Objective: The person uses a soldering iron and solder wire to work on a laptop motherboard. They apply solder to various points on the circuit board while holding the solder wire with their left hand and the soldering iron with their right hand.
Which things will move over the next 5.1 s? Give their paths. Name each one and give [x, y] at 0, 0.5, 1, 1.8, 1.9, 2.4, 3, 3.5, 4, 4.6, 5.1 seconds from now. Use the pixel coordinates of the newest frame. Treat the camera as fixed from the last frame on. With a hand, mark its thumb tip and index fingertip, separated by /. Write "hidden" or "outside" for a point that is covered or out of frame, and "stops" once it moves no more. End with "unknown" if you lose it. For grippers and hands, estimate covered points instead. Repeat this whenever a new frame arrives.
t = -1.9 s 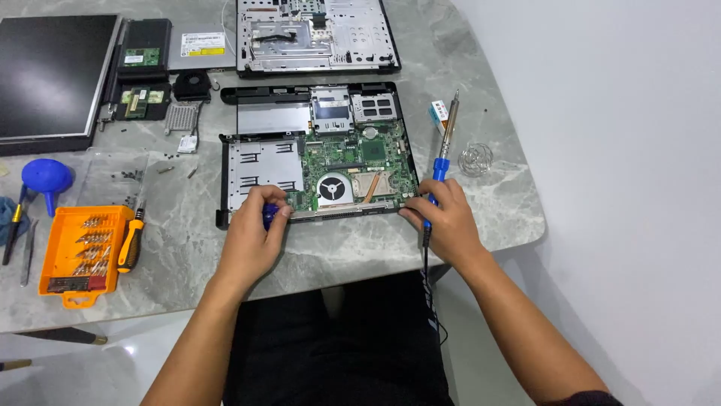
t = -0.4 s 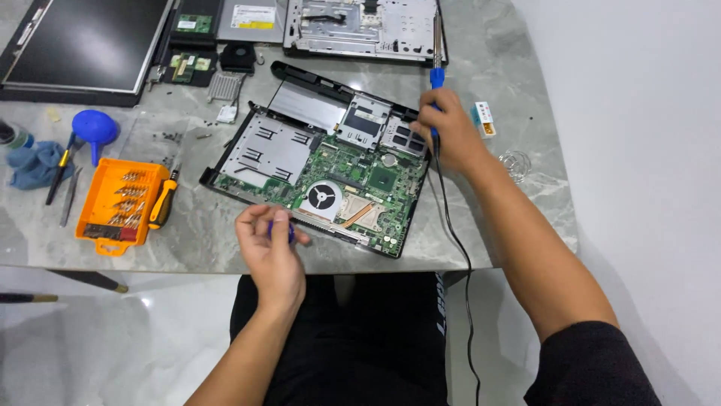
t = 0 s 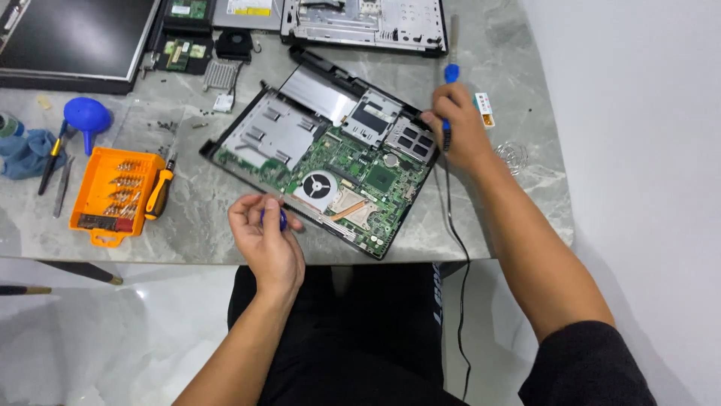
open laptop chassis with green motherboard: [332, 156] [336, 158] [345, 156] [352, 137] stops
blue-handled soldering iron: [452, 77] [471, 124] [475, 161] [466, 180] [469, 179] [559, 145] [538, 113] [529, 105] [527, 100] stops
small blue spool of solder wire: [276, 220] [275, 201] [259, 168] [262, 121] [269, 117] [317, 105] [314, 122] stops
left hand: [270, 200]/[254, 200] [269, 183]/[254, 184] [259, 149]/[243, 149] [274, 108]/[265, 100] [280, 104]/[274, 97] [336, 110]/[340, 101] [330, 127]/[333, 103] [332, 133]/[333, 101] stops
right hand: [420, 111]/[437, 116] [439, 163]/[454, 172] [440, 199]/[451, 207] [437, 215]/[438, 223] [442, 216]/[441, 222] [571, 159]/[588, 158] [565, 108]/[574, 113] [551, 97]/[560, 100] [550, 89]/[558, 94] [548, 84]/[555, 92] [555, 84]/[564, 91]

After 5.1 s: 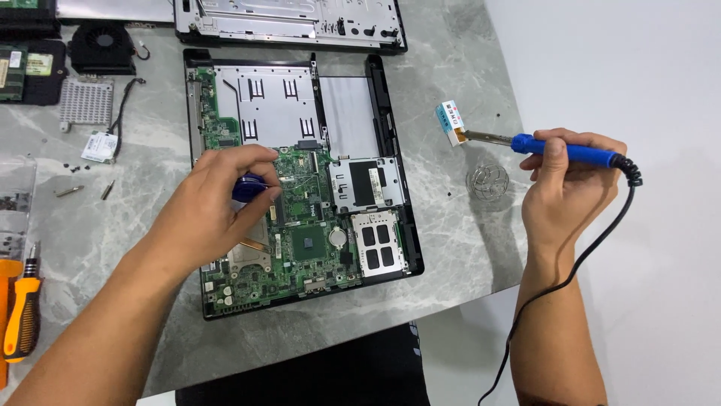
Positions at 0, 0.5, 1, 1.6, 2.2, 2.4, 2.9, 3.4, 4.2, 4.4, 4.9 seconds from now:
blue-handled soldering iron: [530, 144] [563, 157] [520, 232] [473, 256] [471, 246] [471, 248] [458, 253] [453, 253] [444, 238] [438, 231] [440, 249]
small blue spool of solder wire: [250, 187] [254, 190] [252, 197] [266, 227] [264, 231] [262, 233] [265, 237] [263, 236] [214, 298] [219, 295] [251, 288]
left hand: [273, 195]/[272, 154] [279, 198]/[280, 155] [279, 204]/[280, 157] [289, 247]/[311, 201] [283, 257]/[311, 209] [277, 255]/[311, 199] [284, 260]/[312, 212] [281, 258]/[307, 210] [255, 294]/[249, 266] [260, 291]/[252, 261] [284, 289]/[287, 258]
right hand: [562, 134]/[570, 142] [612, 158]/[620, 165] [584, 269]/[565, 249] [528, 266]/[506, 255] [517, 248]/[497, 243] [516, 249]/[496, 244] [508, 254]/[490, 248] [504, 254]/[487, 249] [497, 243]/[476, 233] [489, 237]/[468, 231] [497, 260]/[477, 251]

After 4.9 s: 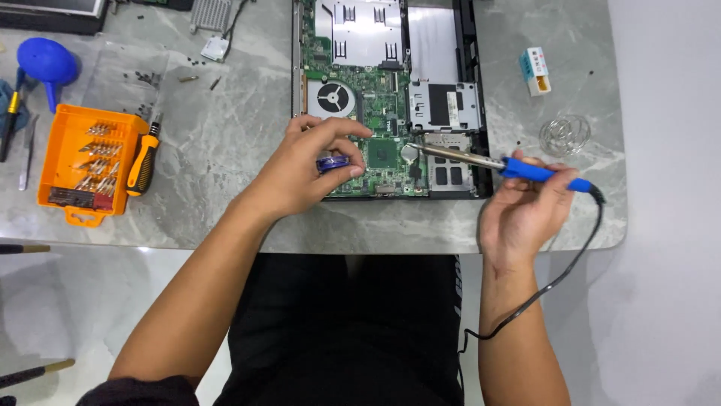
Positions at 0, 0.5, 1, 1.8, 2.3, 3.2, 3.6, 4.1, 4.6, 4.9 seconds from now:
blue-handled soldering iron: [513, 168] [510, 177] [539, 150] [502, 150] [506, 149] stops
small blue spool of solder wire: [332, 162] [328, 173] [330, 163] [349, 170] stops
right hand: [577, 177]/[554, 171] [575, 180]/[549, 179] [614, 144]/[592, 143] [564, 115]/[565, 109] [560, 113]/[554, 120] [558, 115]/[552, 123] [557, 115]/[552, 123] [555, 113]/[551, 125] [555, 115]/[550, 126] [562, 115]/[562, 124]

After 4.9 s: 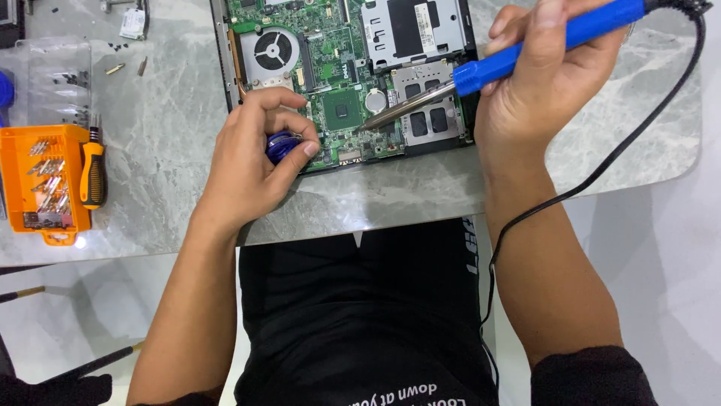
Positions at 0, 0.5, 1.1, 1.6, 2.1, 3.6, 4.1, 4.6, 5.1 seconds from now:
right hand: outside/[556, 15] [541, 7]/[540, 21] [539, 6]/[539, 23] [540, 2]/[540, 25] outside/[537, 24] outside/[538, 24] [536, 3]/[546, 20] [540, 2]/[542, 25] [540, 4]/[543, 29]

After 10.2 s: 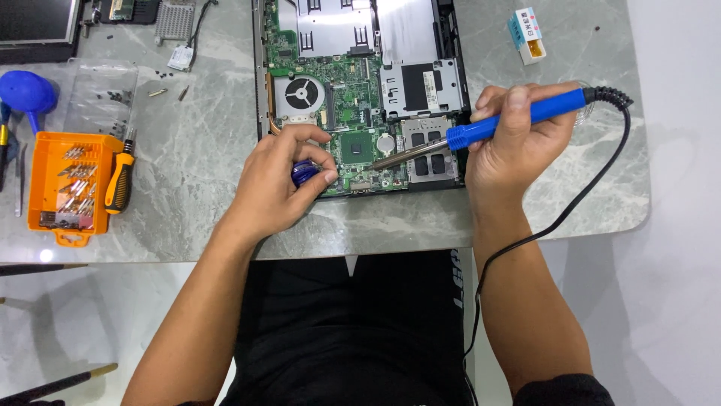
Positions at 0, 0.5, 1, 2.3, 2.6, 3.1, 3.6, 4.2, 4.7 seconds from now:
blue-handled soldering iron: [469, 134] [469, 133] [468, 135] [445, 133] stops
right hand: [520, 87]/[522, 104] [521, 85]/[523, 102] [523, 86]/[525, 106] [463, 78]/[479, 103] [460, 79]/[475, 102] [455, 80]/[473, 101] [454, 78]/[473, 101] [454, 81]/[474, 103] [455, 83]/[473, 105]

